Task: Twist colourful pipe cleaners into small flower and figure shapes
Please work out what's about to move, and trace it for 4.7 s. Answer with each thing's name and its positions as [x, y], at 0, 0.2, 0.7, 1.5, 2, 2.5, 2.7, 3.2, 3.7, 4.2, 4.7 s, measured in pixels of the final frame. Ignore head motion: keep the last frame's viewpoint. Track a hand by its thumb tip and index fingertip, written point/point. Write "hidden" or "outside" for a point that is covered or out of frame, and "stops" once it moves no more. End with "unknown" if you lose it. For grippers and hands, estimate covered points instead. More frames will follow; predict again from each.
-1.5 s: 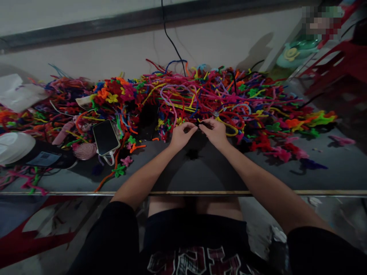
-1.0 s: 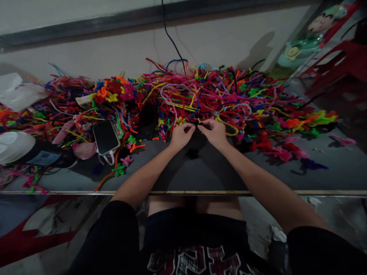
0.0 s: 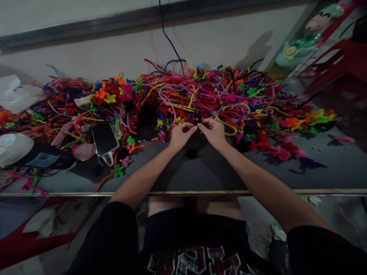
black pipe cleaner twisted into a flower: [197, 122] [195, 123] [196, 125] [196, 124] [195, 125] [197, 124] [196, 123] [196, 124] [196, 125] [195, 126] [195, 130]
right hand: [198, 124]/[199, 124] [198, 125]/[199, 123] [198, 125]/[198, 125] [197, 123]/[198, 123] [196, 126]/[196, 126] [198, 123]/[199, 123] [197, 125]/[199, 124] [196, 126]/[198, 126] [196, 127]/[198, 127] [195, 127]/[196, 128] [194, 132]/[196, 133]

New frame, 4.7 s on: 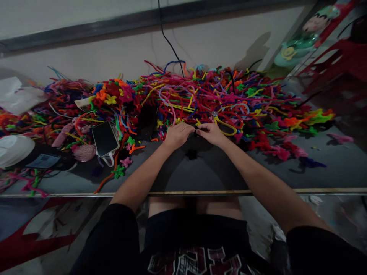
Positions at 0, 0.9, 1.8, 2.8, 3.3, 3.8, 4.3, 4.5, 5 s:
black pipe cleaner twisted into a flower: [195, 131] [193, 125] [192, 126] [188, 121] [191, 126] [192, 127] [194, 132] [191, 128] [192, 127]
left hand: [193, 131]/[195, 131] [192, 125]/[193, 126] [193, 129]/[193, 128] [186, 122]/[187, 116] [195, 124]/[195, 128] [194, 129]/[196, 127] [194, 134]/[197, 131] [193, 130]/[194, 128] [193, 128]/[194, 126]
right hand: [194, 132]/[196, 134] [197, 124]/[196, 120] [198, 127]/[194, 127] [197, 126]/[195, 125] [198, 125]/[196, 123] [197, 128]/[197, 128] [198, 131]/[198, 132] [196, 130]/[197, 129] [196, 128]/[196, 128]

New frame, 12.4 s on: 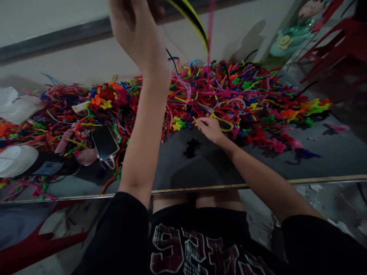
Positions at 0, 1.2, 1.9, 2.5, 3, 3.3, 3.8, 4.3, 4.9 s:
black pipe cleaner twisted into a flower: [194, 144] [194, 144] [194, 144] [194, 144] [194, 144] [192, 138] [188, 137] hidden hidden
long yellow pipe cleaner: [194, 17] [200, 103] [202, 105] [253, 105] [212, 103] [231, 125] [231, 129] [234, 128] [225, 130]
long yellow pipe cleaner: [182, 12] [200, 99] [200, 100] [198, 109] stops
long black pipe cleaner: [190, 18] [202, 100] [204, 101] [204, 107] stops
left hand: outside [169, 114]/[169, 112] [173, 109]/[169, 111] [193, 119]/[189, 132] [193, 121]/[190, 132] [197, 144]/[199, 136] [188, 137]/[188, 134] [206, 160]/[204, 148] [181, 131]/[178, 129]
right hand: [196, 120]/[193, 124] [195, 123]/[192, 125] [197, 123]/[194, 117] [201, 127]/[202, 115] [194, 128]/[188, 121] [202, 122]/[196, 116] [200, 122]/[198, 127] [205, 118]/[201, 120] [197, 131]/[194, 130]

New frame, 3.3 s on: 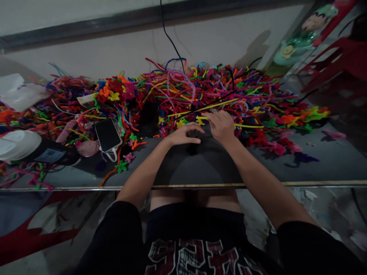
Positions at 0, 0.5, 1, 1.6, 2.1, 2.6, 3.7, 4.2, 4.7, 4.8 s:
long yellow pipe cleaner: [235, 125] [234, 129] [237, 128] [228, 130] [229, 126] [230, 127] [230, 129] [228, 129] [226, 131] [226, 132]
left hand: [200, 141]/[203, 134] [192, 134]/[191, 132] [209, 157]/[207, 146] [184, 128]/[182, 127] [190, 128]/[194, 126] [193, 127]/[197, 127] [194, 131]/[200, 130] [195, 128]/[199, 126] [192, 128]/[196, 124] [192, 129]/[196, 124]
right hand: [206, 120]/[201, 115] [204, 121]/[201, 125] [209, 116]/[206, 119] [200, 129]/[198, 128] [203, 121]/[200, 120] [204, 120]/[202, 117] [203, 122]/[203, 122] [200, 127]/[198, 126] [197, 127]/[195, 127] [196, 127]/[195, 128]

